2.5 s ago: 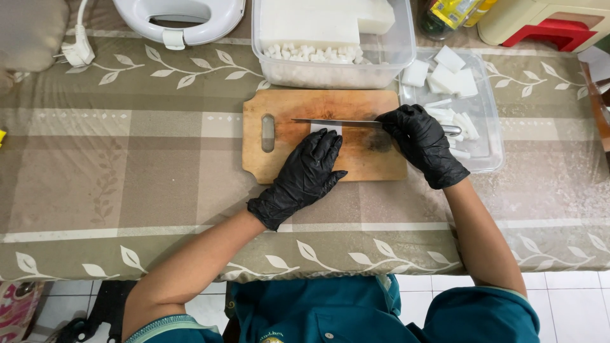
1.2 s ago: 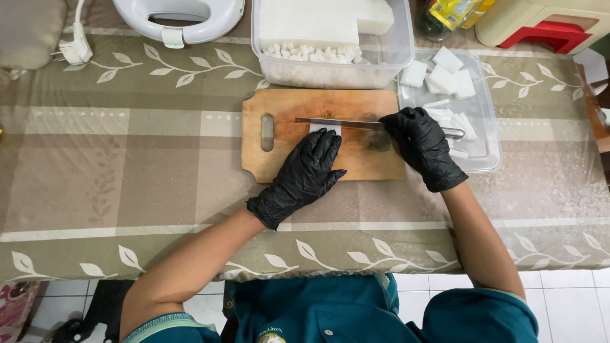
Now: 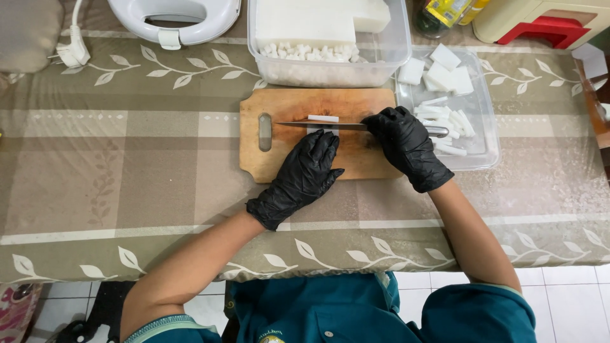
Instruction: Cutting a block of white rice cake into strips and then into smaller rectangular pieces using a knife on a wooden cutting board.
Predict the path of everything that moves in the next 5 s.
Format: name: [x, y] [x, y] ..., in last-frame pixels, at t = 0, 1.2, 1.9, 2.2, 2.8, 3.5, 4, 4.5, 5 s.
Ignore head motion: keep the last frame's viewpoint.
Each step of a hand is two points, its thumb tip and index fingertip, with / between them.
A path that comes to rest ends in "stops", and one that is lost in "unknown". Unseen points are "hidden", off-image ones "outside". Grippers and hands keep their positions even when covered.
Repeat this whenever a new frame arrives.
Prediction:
kitchen knife: [360, 127] [369, 133] [362, 133] [356, 133] [370, 132] [352, 148] [341, 152] [339, 153] [346, 157]
left hand: [343, 170]/[341, 139] [342, 171]/[340, 142] [342, 169]/[341, 142] [341, 169]/[341, 142] [341, 169]/[341, 142] [292, 124]/[294, 101] [297, 130]/[299, 109] [317, 142]/[314, 112] [324, 143]/[318, 114]
right hand: [375, 129]/[367, 123] [384, 132]/[378, 127] [379, 136]/[371, 129] [369, 139]/[362, 129] [384, 133]/[378, 128] [370, 151]/[364, 145] [359, 157]/[348, 146] [349, 160]/[347, 148] [352, 141]/[347, 125]

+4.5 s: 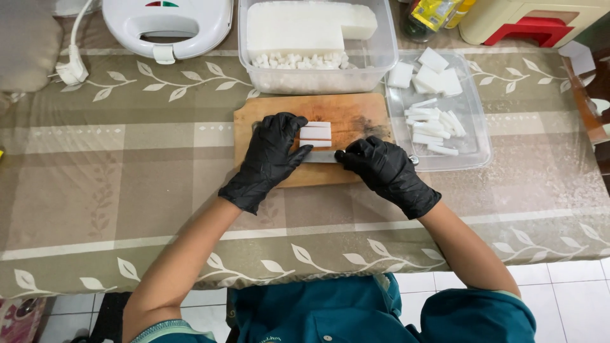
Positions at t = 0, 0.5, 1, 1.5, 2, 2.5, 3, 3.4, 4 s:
thin white rice cake strip: [316, 124] [316, 124] [317, 132] [316, 132] [320, 130] [427, 114] [463, 122] [464, 134] hidden
left hand: [309, 148]/[305, 118] [316, 148]/[310, 121] [318, 151]/[307, 123] [324, 145]/[306, 119] [322, 149]/[310, 124] [316, 147]/[309, 132] [320, 145]/[311, 133] [320, 146]/[311, 126] [316, 130]/[305, 123]
right hand: [341, 164]/[339, 152] [343, 145]/[337, 130] [309, 133]/[314, 122] [307, 138]/[313, 128] [318, 135]/[317, 120] [427, 125]/[431, 114] [458, 129]/[463, 115] [464, 131]/[463, 114] [400, 121]/[398, 105]

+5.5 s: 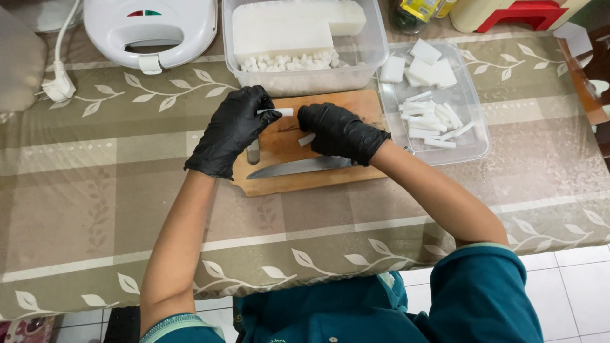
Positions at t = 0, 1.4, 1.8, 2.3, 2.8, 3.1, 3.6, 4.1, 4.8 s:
white rice cake strip: [278, 112] [300, 119] [397, 128] hidden hidden hidden hidden hidden hidden
white rice cake strip: [309, 139] [416, 115] hidden hidden hidden hidden hidden hidden hidden
left hand: [279, 113]/[269, 107] [299, 118]/[290, 116] [396, 128]/[388, 119] [425, 130]/[422, 120] [413, 100]/[411, 91] [412, 103]/[416, 97] [406, 89]/[403, 70] [406, 86]/[401, 71] [406, 86]/[401, 77]
right hand: [314, 149]/[303, 126] [420, 120]/[410, 103] [468, 127]/[462, 109] [466, 124]/[462, 106] [454, 96]/[458, 81] [438, 77]/[436, 61] [426, 81]/[428, 59] [425, 84]/[424, 62] [430, 93]/[422, 70]

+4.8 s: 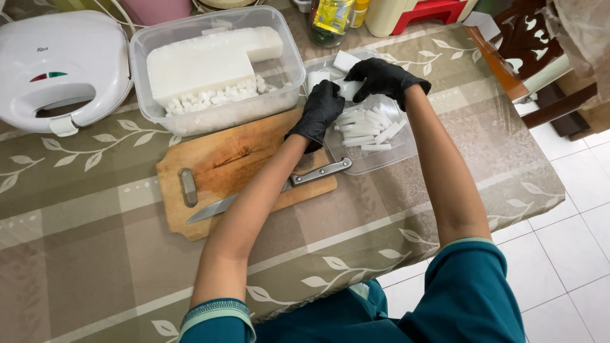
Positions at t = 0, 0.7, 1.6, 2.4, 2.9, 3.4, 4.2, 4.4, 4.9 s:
kitchen knife: [274, 188] [274, 188] [274, 188] [274, 188] [274, 188] [267, 194] [275, 170] [279, 147] [267, 149]
rectangular white rice cake slab: [349, 89] [343, 97] [233, 165] [239, 169] [242, 167] [236, 168] stops
left hand: [341, 97]/[335, 88] [336, 96]/[329, 96] [227, 164]/[217, 166] [234, 182]/[222, 162] [237, 181]/[226, 162] [210, 174]/[204, 163] [195, 179]/[188, 169] [227, 195]/[221, 182] [273, 196]/[257, 168]
right hand: [358, 102]/[347, 81] [344, 105]/[341, 99] [241, 162]/[236, 157] [252, 156]/[243, 150] [252, 157]/[247, 152] [274, 197]/[267, 184] [292, 178]/[282, 166] [296, 154]/[282, 142] [278, 150]/[270, 145]

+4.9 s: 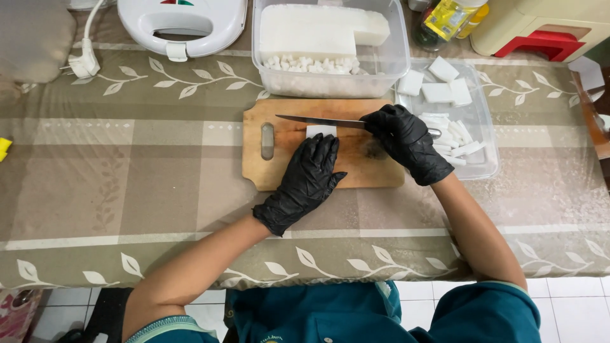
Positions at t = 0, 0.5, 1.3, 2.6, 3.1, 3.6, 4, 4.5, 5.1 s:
right hand: [370, 128]/[365, 121] [372, 130]/[364, 123] [372, 130]/[363, 123] [379, 133]/[370, 124] [380, 132]/[369, 125] [378, 135]/[368, 130] [373, 139]/[359, 128] [376, 137]/[366, 129] [382, 135]/[371, 130]

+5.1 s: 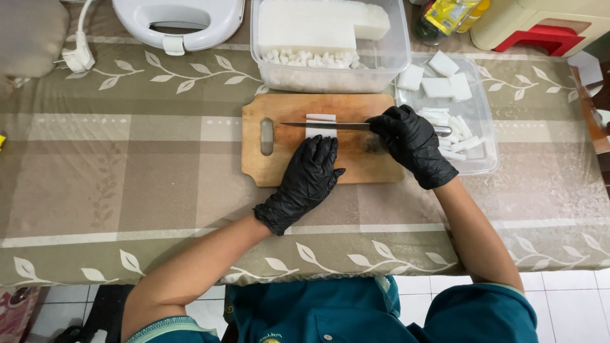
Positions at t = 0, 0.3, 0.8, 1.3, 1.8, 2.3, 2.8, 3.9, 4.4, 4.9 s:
kitchen knife: [364, 127] [362, 130] [357, 131] [354, 132] [365, 129] [351, 145] [347, 147] [356, 134] stops
left hand: [343, 172]/[339, 144] [343, 172]/[339, 144] [344, 172]/[340, 143] [344, 172]/[341, 144] [343, 171]/[339, 144] [285, 115]/[283, 93] [287, 119]/[288, 100] [287, 125]/[288, 113] stops
right hand: [382, 130]/[371, 125] [381, 131]/[369, 128] [375, 134]/[362, 129] [370, 141]/[360, 130] [380, 132]/[371, 126] [365, 146]/[357, 142] [361, 146]/[352, 142] [376, 140]/[360, 127] stops

